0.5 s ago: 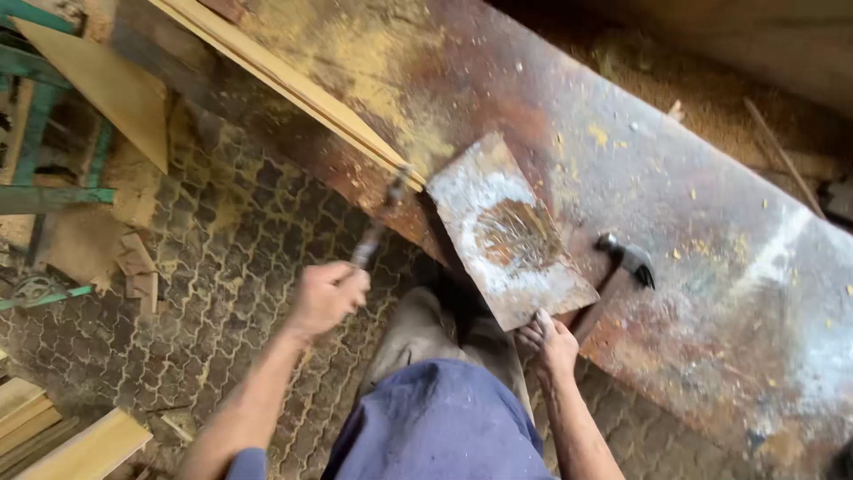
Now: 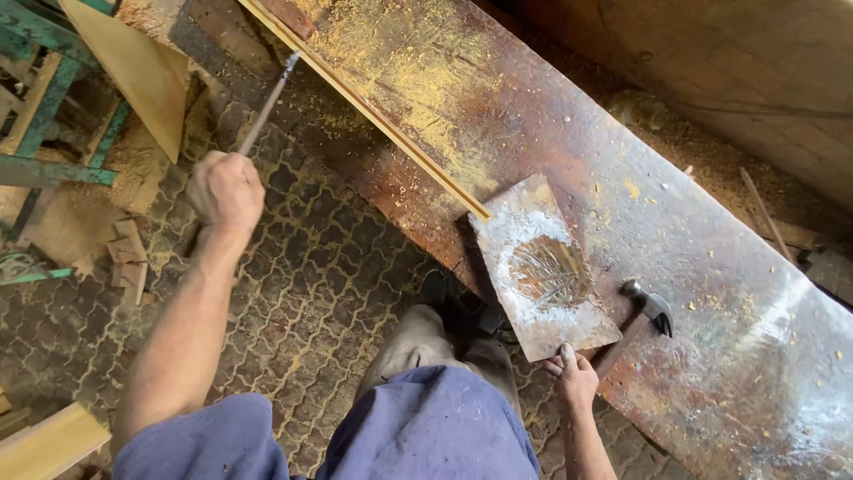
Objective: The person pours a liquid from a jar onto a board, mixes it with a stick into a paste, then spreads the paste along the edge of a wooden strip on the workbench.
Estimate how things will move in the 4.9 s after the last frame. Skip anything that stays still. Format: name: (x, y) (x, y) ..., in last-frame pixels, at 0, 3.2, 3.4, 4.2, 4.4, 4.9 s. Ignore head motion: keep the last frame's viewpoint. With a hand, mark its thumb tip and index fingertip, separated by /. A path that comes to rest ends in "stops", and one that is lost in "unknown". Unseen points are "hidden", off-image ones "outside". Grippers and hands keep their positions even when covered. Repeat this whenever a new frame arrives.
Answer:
thin dark mixing stick: (248, 144) (512, 335) (544, 363) (415, 454) (508, 447) (547, 405)
white-stained mixing board: (542, 269) (498, 263) stops
jar of amber liquid: hidden hidden outside (598, 409) (587, 412) (554, 414)
red lid of the amber jar: hidden hidden outside (596, 399) (583, 407) (553, 413)
left hand: (246, 159)/(246, 173) (524, 339)/(505, 348) (550, 377)/(532, 370) (419, 469)/(403, 471) outside/(492, 449) (563, 451)/(563, 395)

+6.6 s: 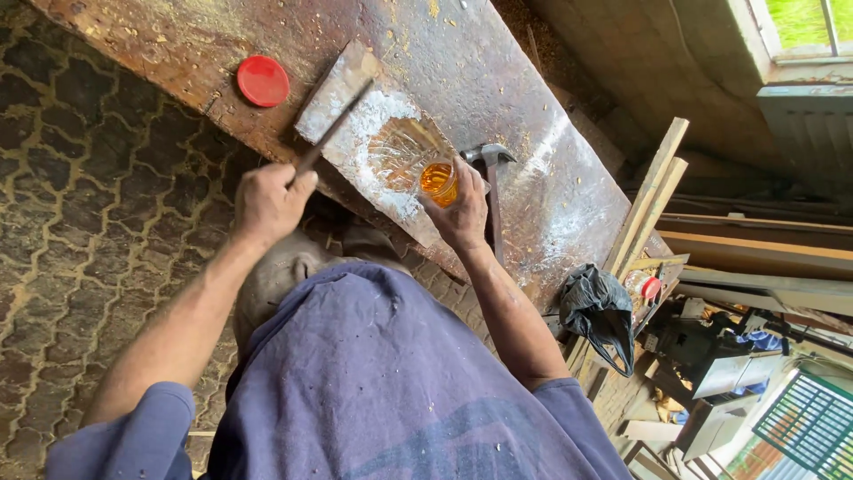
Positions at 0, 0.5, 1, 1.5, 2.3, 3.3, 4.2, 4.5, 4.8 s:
thin dark mixing stick: (313, 156) (333, 196) (338, 196) (338, 195) (339, 194) (341, 195) (363, 201) (352, 191) (335, 170)
jar of amber liquid: (441, 183) (438, 177) (439, 174) (438, 176) (439, 179) (441, 180) (441, 186) (450, 192) (456, 199)
left hand: (313, 174)/(293, 196) (335, 207)/(315, 225) (340, 207)/(319, 224) (339, 205)/(318, 224) (338, 204)/(319, 220) (340, 206)/(320, 222) (362, 209)/(338, 226) (357, 198)/(335, 213) (343, 177)/(323, 190)
right hand: (422, 199)/(456, 158) (421, 195)/(454, 153) (421, 194)/(458, 151) (421, 197)/(459, 156) (421, 202)/(460, 162) (422, 202)/(460, 163) (419, 201)/(453, 168) (427, 211)/(462, 170) (435, 214)/(473, 176)

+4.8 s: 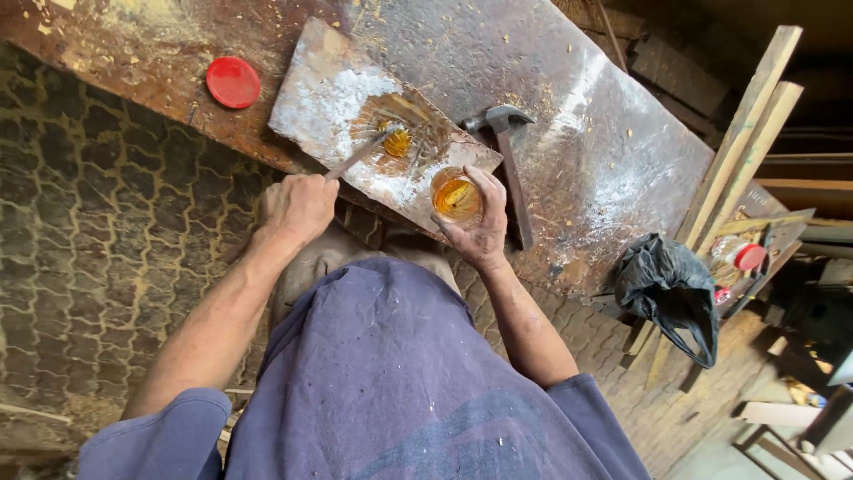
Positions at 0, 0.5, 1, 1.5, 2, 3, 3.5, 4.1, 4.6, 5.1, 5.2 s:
thin dark mixing stick: (331, 177) (358, 172) (325, 172) (246, 153) (327, 123) (340, 112) (338, 97) (337, 78) (197, 148) stops
jar of amber liquid: (457, 197) (518, 185) (541, 166) (522, 178) (558, 170) (615, 220) (676, 314) (664, 311) (645, 306) stops
red lid of the amber jar: (233, 83) (233, 83) (233, 83) (415, 127) (563, 164) (631, 226) (705, 320) (684, 315) (655, 307) stops
jar of clear liquid: (736, 253) (736, 253) (736, 253) (736, 253) (736, 253) (736, 253) (736, 253) (699, 313) (394, 252) (362, 228) (367, 225)
red lid of the clear jar: (750, 257) (750, 257) (750, 257) (750, 257) (750, 257) (750, 257) (750, 257) (707, 311) (416, 253) (447, 230) (440, 231)
left hand: (338, 184)/(323, 198) (325, 179)/(305, 193) (320, 188)/(306, 206) (294, 178)/(284, 193) (315, 149)/(300, 145) (281, 101)/(267, 98) unknown
right hand: (437, 214)/(473, 171) (497, 198)/(542, 170) (508, 174)/(570, 148) (192, 65)/(172, 36) (538, 171)/(574, 151) (576, 218)/(627, 199) (655, 297)/(696, 314) (668, 296)/(710, 306) (393, 276)/(423, 224) (422, 247)/(456, 203) (422, 249)/(453, 204)

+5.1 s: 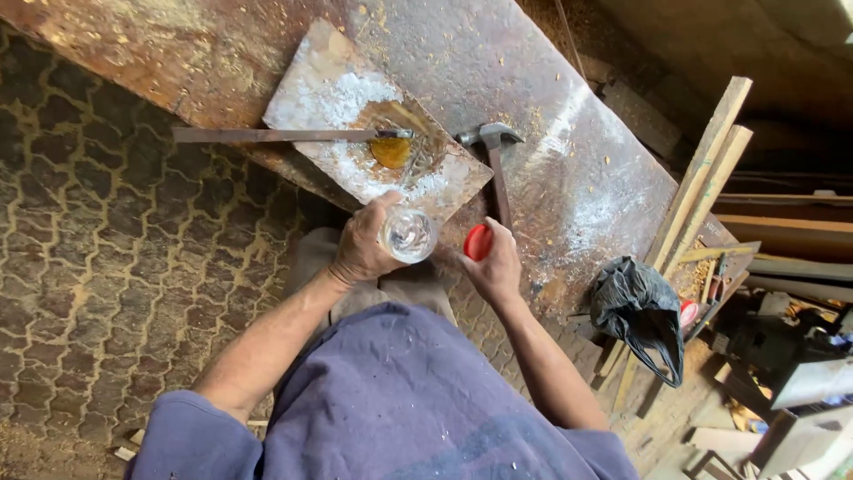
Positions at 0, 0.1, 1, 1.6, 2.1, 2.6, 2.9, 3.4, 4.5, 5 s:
thin dark mixing stick: (293, 135) (293, 135) (283, 149) (298, 236) (303, 230) (300, 234) (295, 233) (291, 232) (299, 229) (307, 224)
jar of clear liquid: (408, 233) (413, 230) (426, 198) (419, 193) (426, 186) (429, 184) (431, 183) stops
red lid of the clear jar: (478, 241) (470, 244) (457, 249) stops
left hand: (423, 253)/(397, 200) (428, 247)/(401, 196) (285, 154)/(278, 165) (324, 251)/(318, 262) (339, 242)/(333, 254) (338, 242)/(331, 257) (335, 242)/(329, 254) (332, 240)/(327, 254) (334, 237)/(325, 255) (337, 235)/(327, 252)
right hand: (452, 258)/(488, 217) (448, 261)/(484, 218) (418, 223)/(440, 173) (419, 218)/(430, 166) (425, 213)/(437, 161) (424, 208)/(441, 156) (427, 208)/(441, 157) (429, 206)/(445, 155) (431, 206)/(450, 156) (431, 205)/(453, 157)

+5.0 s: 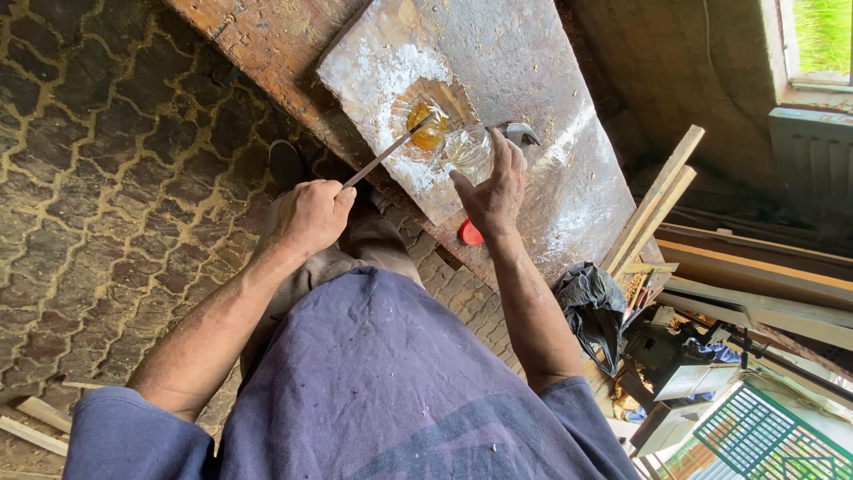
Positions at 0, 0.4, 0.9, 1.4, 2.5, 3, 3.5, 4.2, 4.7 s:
thin dark mixing stick: (355, 180) (368, 182) (401, 185) (387, 175) (368, 118) (383, 125) (383, 94) (411, 96) (389, 76)
jar of clear liquid: (468, 151) (464, 149) (453, 152) (448, 149) (435, 147) (493, 175) (497, 216) (497, 216) (488, 201)
red lid of the clear jar: (471, 232) (471, 232) (471, 232) (471, 232) (471, 232) (471, 232) (471, 232) (524, 217) (537, 221)
left hand: (352, 189)/(335, 205) (363, 189)/(343, 210) (392, 194)/(373, 208) (376, 184)/(355, 205) (339, 125)/(319, 141) (334, 122)/(312, 136) (324, 92)/(296, 105) (350, 85)/(318, 84) (327, 64)/(294, 62)
right hand: (454, 176)/(494, 130) (450, 171)/(494, 132) (442, 174)/(487, 136) (441, 174)/(485, 133) (444, 175)/(482, 135) (512, 177)/(546, 177) (501, 218)/(537, 226) (505, 219)/(537, 209) (521, 222)/(564, 211)

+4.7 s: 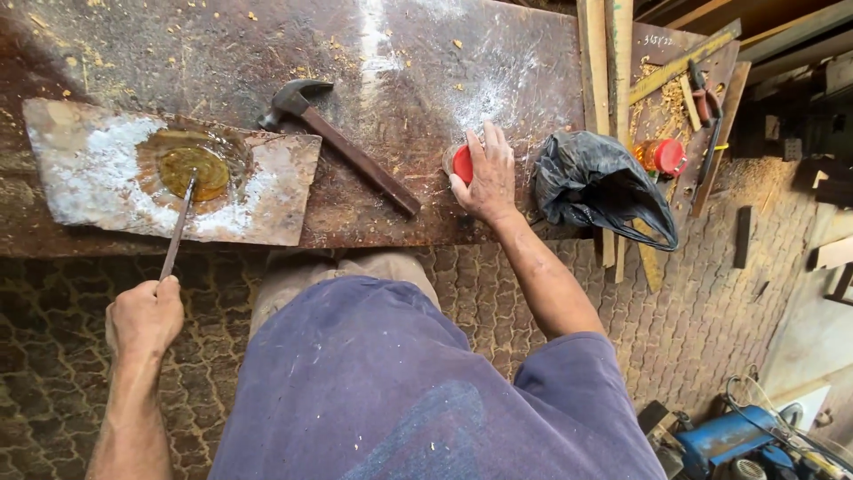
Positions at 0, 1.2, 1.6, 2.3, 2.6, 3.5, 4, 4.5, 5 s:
thin dark mixing stick: (168, 267) (7, 220) (16, 280) (69, 193) (132, 181) (221, 155) stops
jar of clear liquid: (461, 163) (578, 114) (597, 96) stops
red lid of the clear jar: (465, 163) (593, 109) (610, 96) stops
black plastic bag: (600, 184) (600, 184) (600, 184) (537, 164) (538, 145) (601, 126) (590, 117) (643, 154) (616, 133)
left hand: (174, 278)/(170, 290) (35, 240)/(27, 257) (33, 282)/(31, 305) (77, 202)/(93, 228) (158, 189)/(147, 206) (501, 154)/(462, 111) (537, 77)/(544, 77) (575, 215)/(572, 213) (557, 106)/(538, 98)
right hand: (454, 179)/(471, 131) (588, 108)/(639, 80) (565, 115)/(592, 96) (510, 172)/(511, 168) (499, 155)/(507, 149) (534, 117)/(529, 132) (496, 141)/(496, 139) (528, 138)/(522, 130) (538, 133)/(532, 122)

